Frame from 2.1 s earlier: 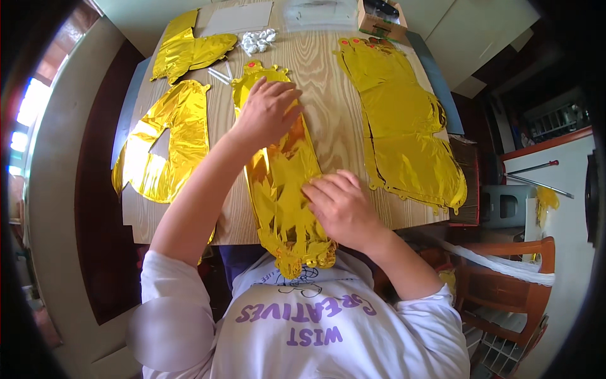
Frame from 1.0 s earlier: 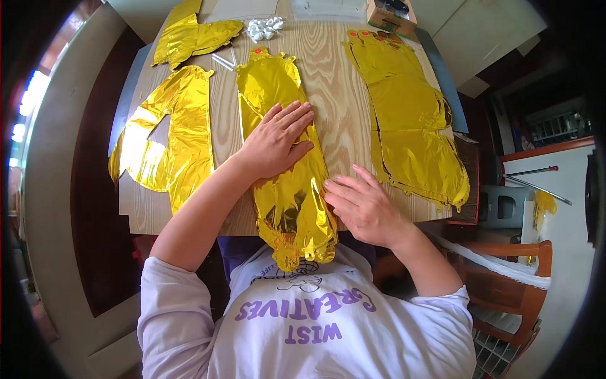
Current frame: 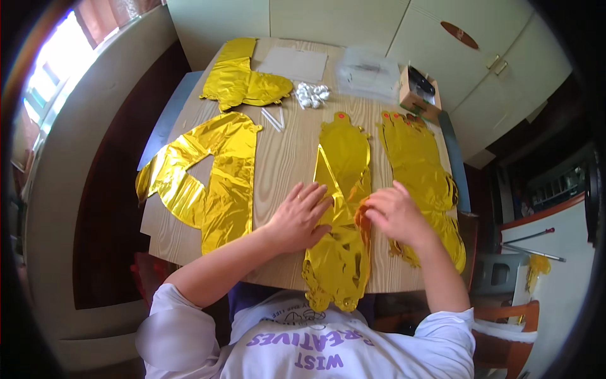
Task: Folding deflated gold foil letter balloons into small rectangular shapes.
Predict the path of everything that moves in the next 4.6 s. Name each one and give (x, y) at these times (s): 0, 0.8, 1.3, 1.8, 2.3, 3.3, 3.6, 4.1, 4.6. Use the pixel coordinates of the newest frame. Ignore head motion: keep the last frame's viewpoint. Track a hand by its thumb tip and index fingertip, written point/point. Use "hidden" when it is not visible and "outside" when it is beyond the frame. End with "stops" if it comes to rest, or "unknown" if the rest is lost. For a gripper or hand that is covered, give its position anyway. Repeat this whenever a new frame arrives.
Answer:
long folded gold foil balloon bundle: (341, 213) (334, 168) (332, 168) (332, 169) (331, 171) (329, 250) stops
FALL printed packaging card: (294, 63) (289, 63) (293, 61) (297, 62) (303, 58) (314, 160) (306, 162) (338, 198) (342, 204)
right hand: (369, 208)/(368, 199) (316, 85)/(312, 76) (316, 76)/(315, 77) (319, 82)/(316, 67) (320, 69)/(320, 70) (354, 234)/(351, 217) (343, 181)/(334, 164) (344, 234)/(347, 216) (257, 209)/(247, 201)

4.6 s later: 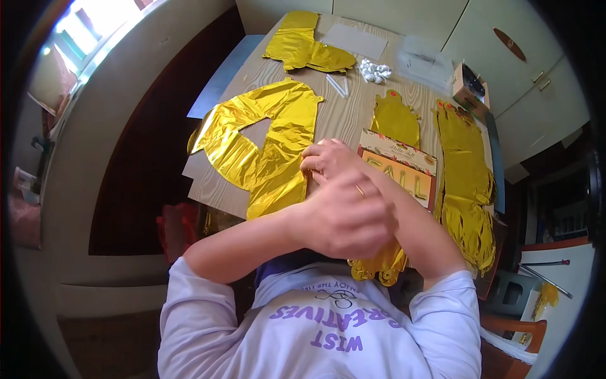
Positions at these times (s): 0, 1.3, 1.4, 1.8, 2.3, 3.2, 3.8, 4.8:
long folded gold foil balloon bundle: (395, 128) (404, 227) (405, 231) (394, 274) (385, 276) (398, 250) (391, 248) (395, 216)
FALL printed packaging card: (400, 172) (400, 172) (400, 172) (390, 223) (383, 222) (390, 201) (389, 200) (419, 202)
left hand: (374, 225)/(381, 214) (341, 255)/(370, 223) (343, 252)/(370, 222) (327, 261)/(349, 242) (328, 254)/(347, 243) (341, 249)/(353, 234) (329, 253)/(346, 241) (354, 263)/(369, 248)
right hand: (311, 172)/(301, 163) (400, 267)/(400, 244) (396, 265)/(395, 250) (387, 298)/(386, 289) (403, 272)/(406, 256) (401, 256)/(413, 246) (384, 271)/(395, 254) (405, 244)/(394, 233)

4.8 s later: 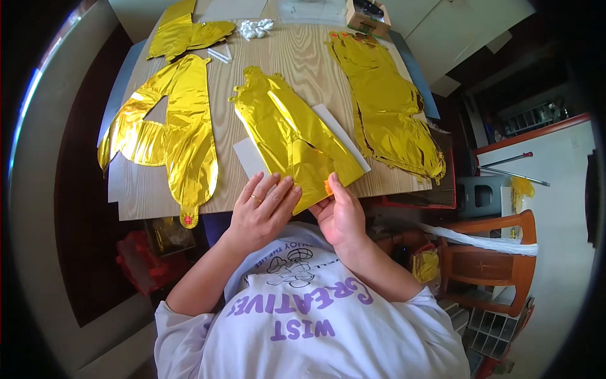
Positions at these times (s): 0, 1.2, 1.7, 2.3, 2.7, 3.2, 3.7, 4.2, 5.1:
long folded gold foil balloon bundle: (294, 140) (305, 137) (303, 142) (307, 147) (325, 162) (299, 142) (296, 148) (302, 144) (301, 145)
FALL printed packaging card: (331, 126) (340, 155) (342, 160) (349, 165) (369, 142) (340, 138) (338, 143) (343, 138) (344, 144)
left hand: (290, 211)/(297, 189) (305, 208)/(316, 172) (301, 219)/(308, 180) (280, 220)/(287, 191) (277, 230)/(288, 188) (278, 202)/(283, 165) (275, 218)/(277, 179) (282, 205)/(282, 172) (281, 215)/(281, 182)
right hand: (335, 172)/(320, 166) (350, 184)/(350, 177) (350, 183)/(348, 180) (356, 187)/(355, 184) (378, 171)/(369, 167) (352, 158)/(356, 148) (327, 212)/(331, 170) (331, 191)/(334, 160) (337, 207)/(333, 173)

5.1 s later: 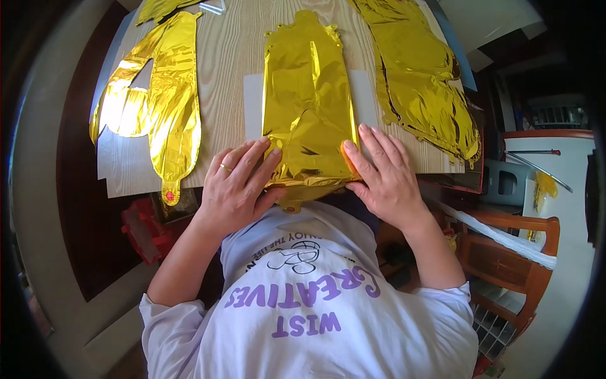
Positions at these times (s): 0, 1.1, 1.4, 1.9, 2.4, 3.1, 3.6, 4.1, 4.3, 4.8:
long folded gold foil balloon bundle: (307, 104) (308, 109) (308, 109) (301, 89) (296, 76) (293, 76) (294, 61) (299, 79) (294, 62) (287, 83)
FALL printed packaging card: (362, 106) (364, 116) (365, 116) (365, 93) (355, 84) (357, 88) (357, 88) (357, 88) (357, 88) (349, 109)
left hand: (278, 190)/(278, 150) (263, 180)/(275, 159) (266, 177)/(276, 163) (252, 138)/(262, 121) (257, 150)/(271, 132) (279, 164)/(292, 122) (305, 128)/(310, 82) (282, 57)/(283, 18) (310, 134)/(303, 77) (299, 185)/(304, 128)
right hand: (349, 184)/(346, 142) (357, 178)/(348, 150) (357, 176)/(345, 152) (376, 134)/(364, 113) (362, 135)/(344, 115) (292, 192)/(280, 143) (297, 192)/(280, 149) (297, 186)/(280, 145) (324, 153)/(315, 108) (344, 82)/(347, 57)

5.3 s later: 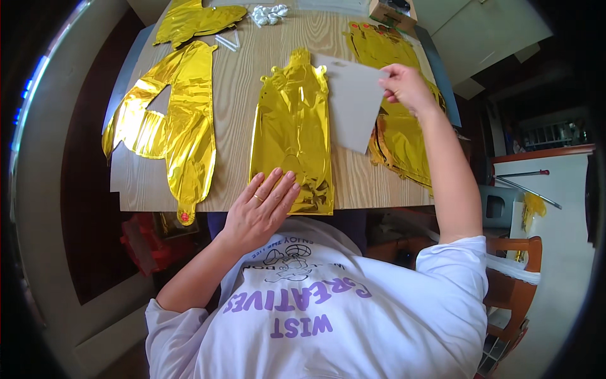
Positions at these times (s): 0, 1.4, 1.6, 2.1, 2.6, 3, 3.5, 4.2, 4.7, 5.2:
long folded gold foil balloon bundle: (294, 137) (306, 140) (308, 139) (305, 138) (305, 137) (308, 135) (312, 132) (308, 137) stops
FALL printed packaging card: (352, 102) (361, 161) (368, 171) (365, 151) stops
left hand: (283, 208)/(294, 183) (289, 219)/(286, 171) (289, 219)/(287, 172) (288, 213)/(288, 169) (287, 212)/(286, 166) (284, 212)/(285, 167) (266, 199)/(253, 163) (271, 198)/(260, 152) (275, 197)/(263, 152) (270, 197)/(274, 158)
right hand: (376, 82)/(374, 77) (335, 225)/(346, 184) (361, 207)/(368, 201) (362, 188)/(358, 196) (350, 182)/(351, 181) (349, 193)/(351, 195) (354, 189)/(353, 189) (352, 188)/(357, 181) (356, 191)/(359, 185) (351, 196)/(353, 189)

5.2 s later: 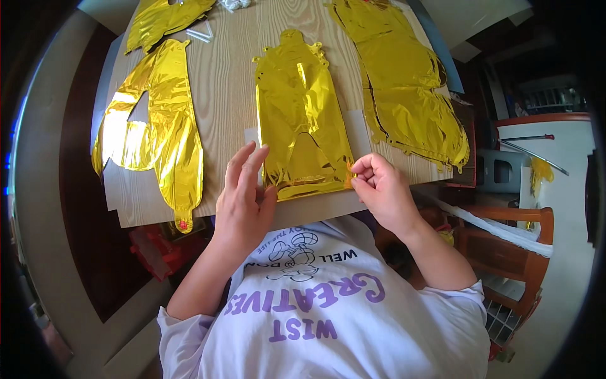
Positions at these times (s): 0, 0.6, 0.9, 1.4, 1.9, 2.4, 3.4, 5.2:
long folded gold foil balloon bundle: (299, 119) (297, 118) (296, 115) (300, 114) (302, 127) (305, 164) (312, 201) (311, 207)
FALL printed packaging card: (360, 140) (360, 140) (360, 140) (314, 209) (362, 164) (364, 187) (367, 232) (368, 208)
left hand: (266, 191)/(264, 149) (316, 215)/(310, 162) (314, 217)/(307, 160) (308, 179)/(292, 125) (303, 190)/(291, 139) (252, 228)/(246, 211) (277, 224)/(242, 167) (285, 171)/(274, 140)
right hand: (354, 179)/(355, 171) (334, 188)/(339, 151) (307, 208)/(324, 151) (315, 168)/(335, 118) (368, 171)/(379, 162) (360, 218)/(352, 205) (357, 212)/(350, 198) (347, 166)/(337, 168)

